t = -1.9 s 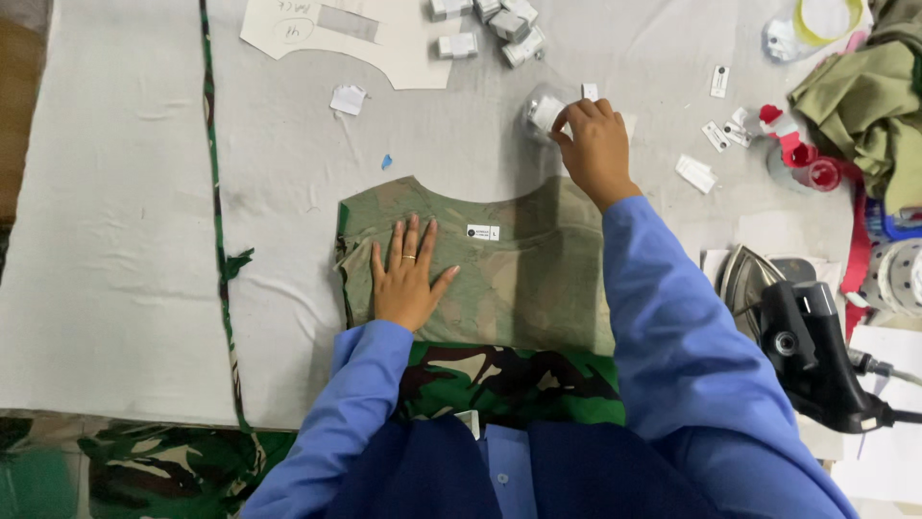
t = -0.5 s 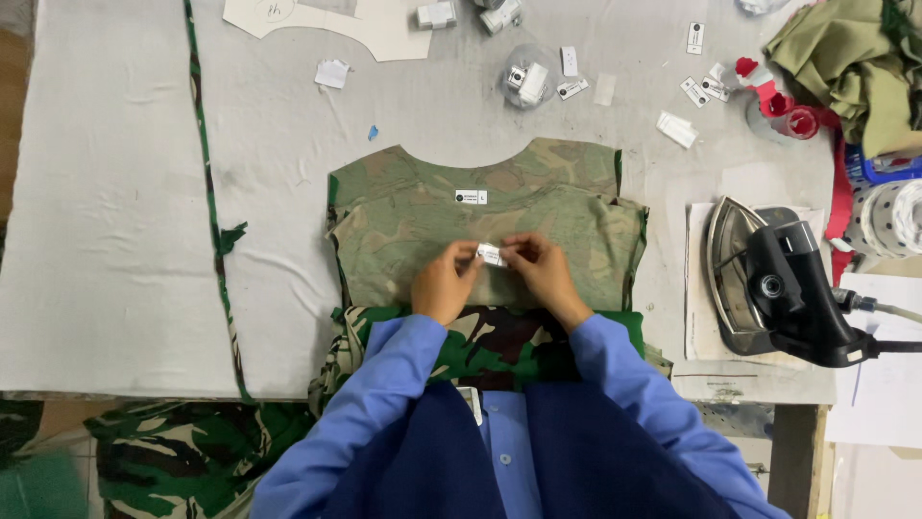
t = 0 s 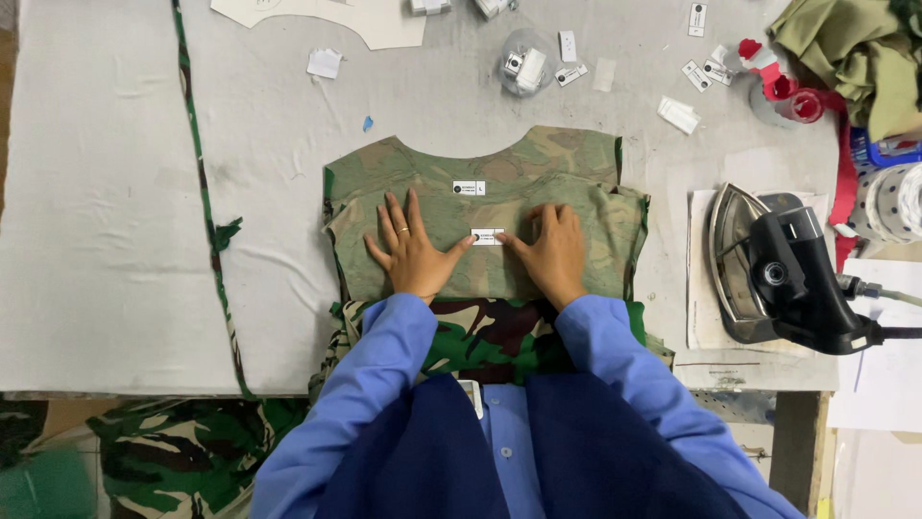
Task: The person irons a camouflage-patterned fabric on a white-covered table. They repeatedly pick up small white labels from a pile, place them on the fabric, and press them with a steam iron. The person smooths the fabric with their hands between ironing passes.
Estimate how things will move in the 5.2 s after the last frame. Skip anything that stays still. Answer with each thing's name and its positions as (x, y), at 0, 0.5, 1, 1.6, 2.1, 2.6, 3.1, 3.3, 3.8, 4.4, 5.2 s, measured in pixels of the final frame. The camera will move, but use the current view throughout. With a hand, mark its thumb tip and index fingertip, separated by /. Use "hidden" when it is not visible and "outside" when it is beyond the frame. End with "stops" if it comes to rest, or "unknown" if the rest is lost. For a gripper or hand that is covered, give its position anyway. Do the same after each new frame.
black steam iron: (784, 274) (784, 274) (784, 274) (747, 255) (477, 233) (772, 268) (785, 272) stops
camouflage fabric panel: (487, 339) (487, 339) (487, 339) (487, 339) (487, 339) (487, 339) (497, 353) (493, 348) (491, 275) (494, 248) (483, 250)
left hand: (469, 242)/(411, 193) (470, 241)/(413, 192) (472, 243)/(414, 192) (373, 199)/(363, 187) (353, 193)/(357, 188) (416, 245)/(389, 213) (506, 373)/(494, 350) (487, 346)/(486, 339) (391, 269)/(391, 245) (392, 201)/(392, 191) (434, 230)/(395, 188)
right hand: (503, 239)/(533, 221) (501, 237)/(532, 222) (500, 240)/(532, 222) (730, 216)/(761, 193) (441, 253)/(441, 212) (781, 215)/(805, 218) (511, 348)/(515, 346) (511, 365)/(512, 345) (596, 259)/(595, 250) (586, 183)/(600, 186) (541, 68)/(537, 58)

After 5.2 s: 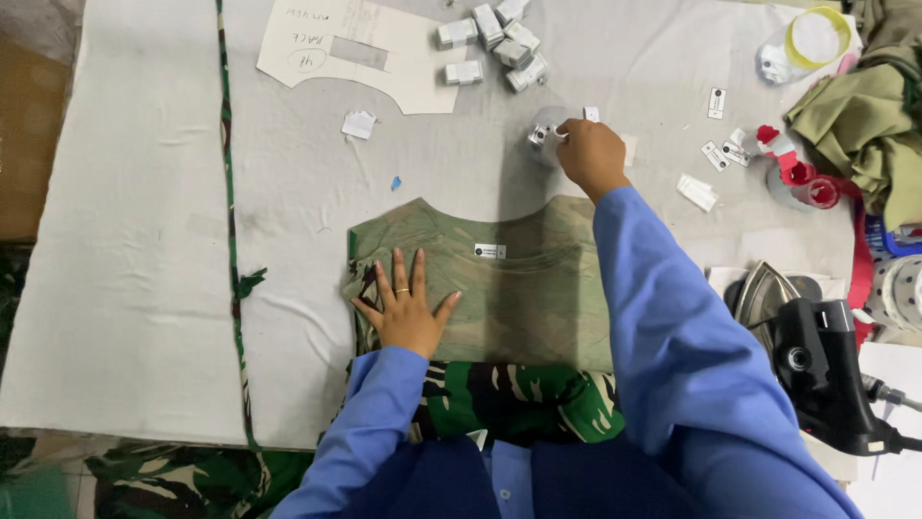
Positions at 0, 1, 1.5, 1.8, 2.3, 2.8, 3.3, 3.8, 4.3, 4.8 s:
black steam iron: (810, 360) (810, 360) (810, 360) (810, 360) (677, 310) (595, 310) (790, 360) stops
small white size label: (553, 134) (508, 302) stops
camouflage fabric panel: (504, 399) (504, 399) (504, 399) (504, 399) (504, 399) (504, 399) (504, 399) (504, 408) (501, 402) (509, 366)
left hand: (455, 296)/(419, 253) (490, 309)/(444, 254) (493, 314)/(443, 255) (459, 295)/(431, 255) (420, 292)/(410, 255) (376, 280)/(375, 254) (402, 305)/(398, 275) (501, 420)/(494, 414) (509, 436)/(498, 428) (419, 365)/(404, 355)
right hand: (566, 143)/(563, 133) (522, 309)/(557, 292) (520, 310)/(557, 292) (663, 293)/(700, 280) (650, 307)/(672, 273) (558, 310)/(578, 266) (744, 322)/(825, 276) (507, 437)/(513, 417) (527, 435)/(526, 435) (634, 388)/(627, 369)

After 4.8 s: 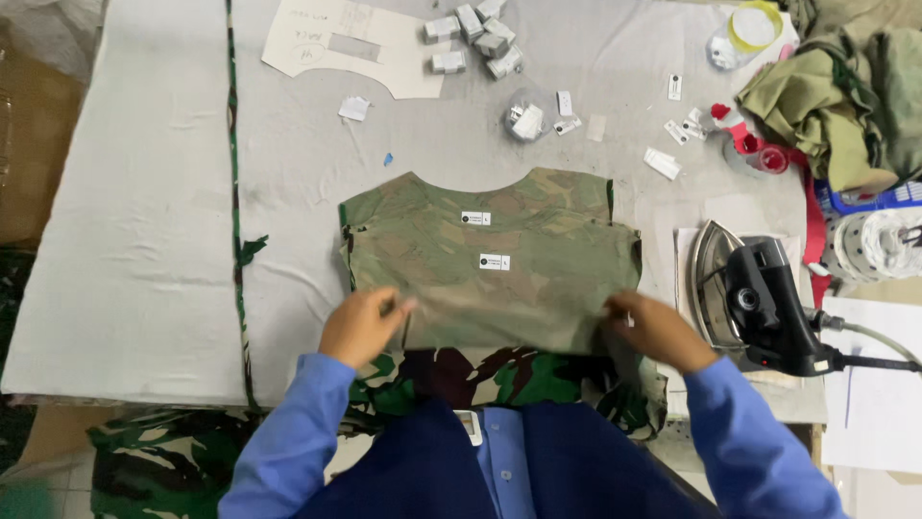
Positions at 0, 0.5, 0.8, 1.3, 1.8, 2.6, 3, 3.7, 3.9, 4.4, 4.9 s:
black steam iron: (755, 301) (755, 301) (755, 301) (755, 301) (755, 301) (755, 301) (755, 301) (750, 293) (734, 283) (511, 260) (747, 301)
small white size label: hidden hidden hidden (526, 110) (505, 233) (494, 260) stops
camouflage fabric panel: (498, 320) (497, 275) (487, 275) stops
left hand: (414, 304)/(400, 302) (408, 222)/(398, 223) (418, 222)/(412, 194) (460, 254)/(444, 215) (508, 228)/(503, 219) (481, 264)/(433, 214) (481, 267)/(432, 213) (419, 239)/(400, 208) (389, 224)/(375, 212) (383, 225)/(376, 222) (420, 255)/(413, 235)
right hand: (613, 327)/(607, 313) (590, 221)/(592, 220) (568, 229)/(582, 214) (525, 122)/(534, 108) (522, 221)/(499, 217) (503, 262)/(532, 249) (503, 264)/(533, 249) (755, 252)/(784, 268) (702, 244)/(738, 232) (475, 268)/(486, 232) (755, 255)/(789, 259)

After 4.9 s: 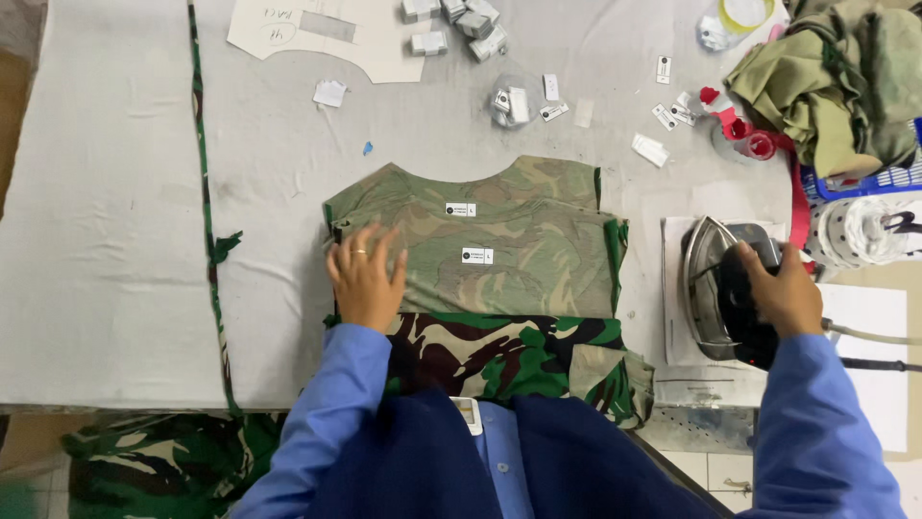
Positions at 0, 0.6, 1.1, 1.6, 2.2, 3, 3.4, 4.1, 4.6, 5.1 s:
small white size label: hidden hidden hidden hidden hidden hidden hidden (540, 117) (480, 255) (479, 256)
camouflage fabric panel: (493, 358) (482, 357) (484, 359) (472, 362) (490, 351) (483, 268) (474, 264) stops
left hand: (404, 253)/(396, 231) (478, 356)/(476, 343) (440, 358)/(447, 360) (428, 391)/(427, 386) (419, 381)/(415, 353) (393, 221)/(377, 221) (459, 264)/(449, 221) (440, 247)/(412, 203) (453, 257)/(403, 214) (467, 261)/(408, 207)
right hand: (744, 247)/(777, 250) (505, 342)/(509, 332) (543, 353)/(539, 349) (519, 371)/(510, 373) (602, 365)/(590, 359) (569, 214)/(577, 213) (519, 117)/(523, 108) (538, 113)/(539, 103) (494, 256)/(521, 244) (492, 257)/(519, 243)

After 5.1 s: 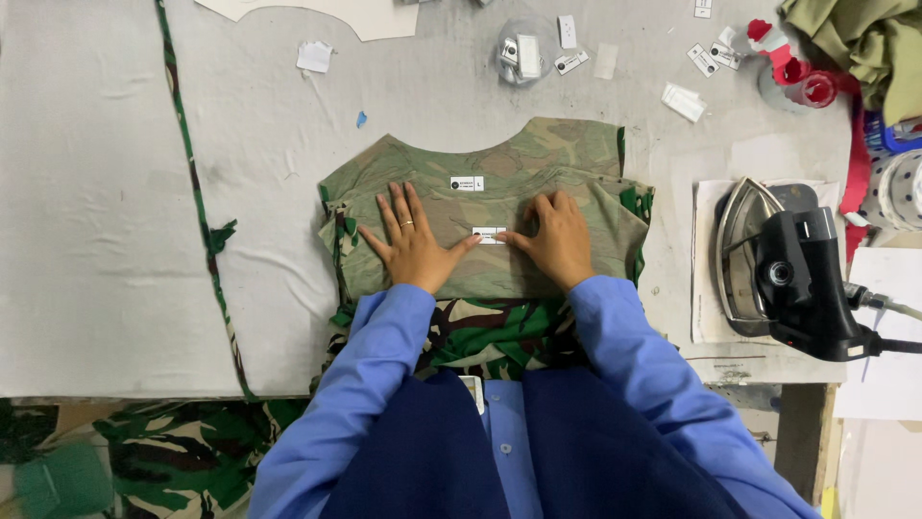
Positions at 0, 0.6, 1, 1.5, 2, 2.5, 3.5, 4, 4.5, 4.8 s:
black steam iron: (789, 274) (781, 266) (508, 236) (737, 257) (786, 279) stops
small white size label: hidden hidden hidden hidden hidden hidden hidden (530, 49) (543, 37) (496, 249)
camouflage fabric panel: (490, 337) (490, 337) (490, 337) (490, 337) (492, 352) (489, 280) (486, 251) stops
left hand: (475, 243)/(409, 187) (395, 212)/(370, 186) (370, 196)/(367, 186) (367, 200)/(360, 187) (500, 336)/(498, 318) (383, 272)/(387, 267) (455, 258)/(439, 212) (421, 230)/(385, 190) (437, 241)/(421, 198) (441, 235)/(406, 195)
right hand: (503, 237)/(532, 220) (781, 224)/(832, 213) (467, 254)/(479, 213) (721, 215)/(755, 204) (524, 366)/(518, 348) (587, 289)/(586, 271) (541, 234)/(555, 179) (540, 55)/(537, 46) (545, 47)/(557, 39) (498, 252)/(504, 236)

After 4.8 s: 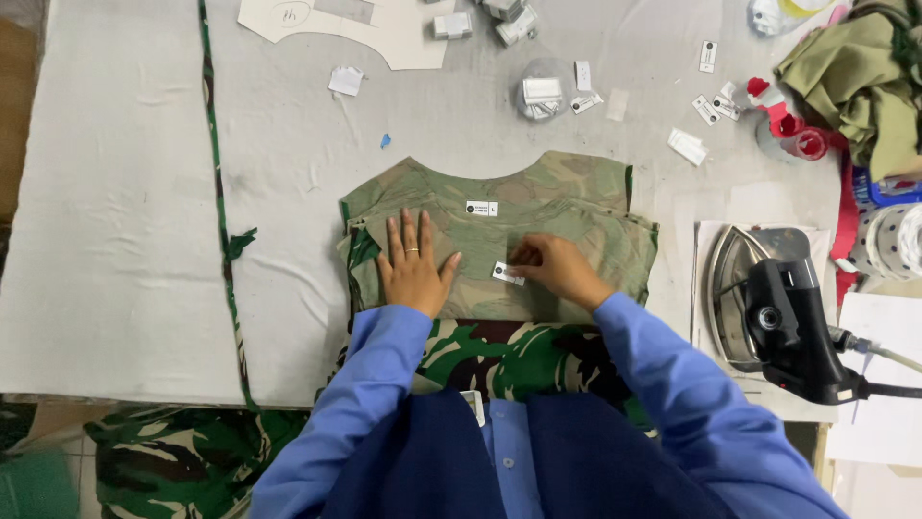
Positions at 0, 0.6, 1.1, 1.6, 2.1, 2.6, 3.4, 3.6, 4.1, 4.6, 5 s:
black steam iron: (781, 316) (781, 316) (781, 316) (781, 316) (601, 260) (677, 269) (779, 328) stops
camouflage fabric panel: (501, 358) (501, 358) (501, 358) (501, 358) (501, 358) (501, 358) (495, 366) (493, 365) (500, 276) stops
left hand: (457, 256)/(426, 216) (490, 268)/(433, 213) (489, 265)/(434, 212) (431, 229)/(407, 196) (396, 212)/(385, 208) (389, 215)/(384, 212) (513, 404)/(497, 376) (478, 356)/(477, 347) (420, 234)/(408, 231) (432, 209)/(416, 186) (454, 245)/(433, 205)
right hand: (512, 275)/(518, 260) (518, 260)/(547, 249) (516, 260)/(548, 252) (700, 248)/(747, 229) (564, 269)/(573, 236) (662, 227)/(682, 223) (526, 377)/(532, 376) (499, 384)/(519, 358) (581, 237)/(599, 233) (597, 225)/(626, 195) (572, 128)/(583, 110)

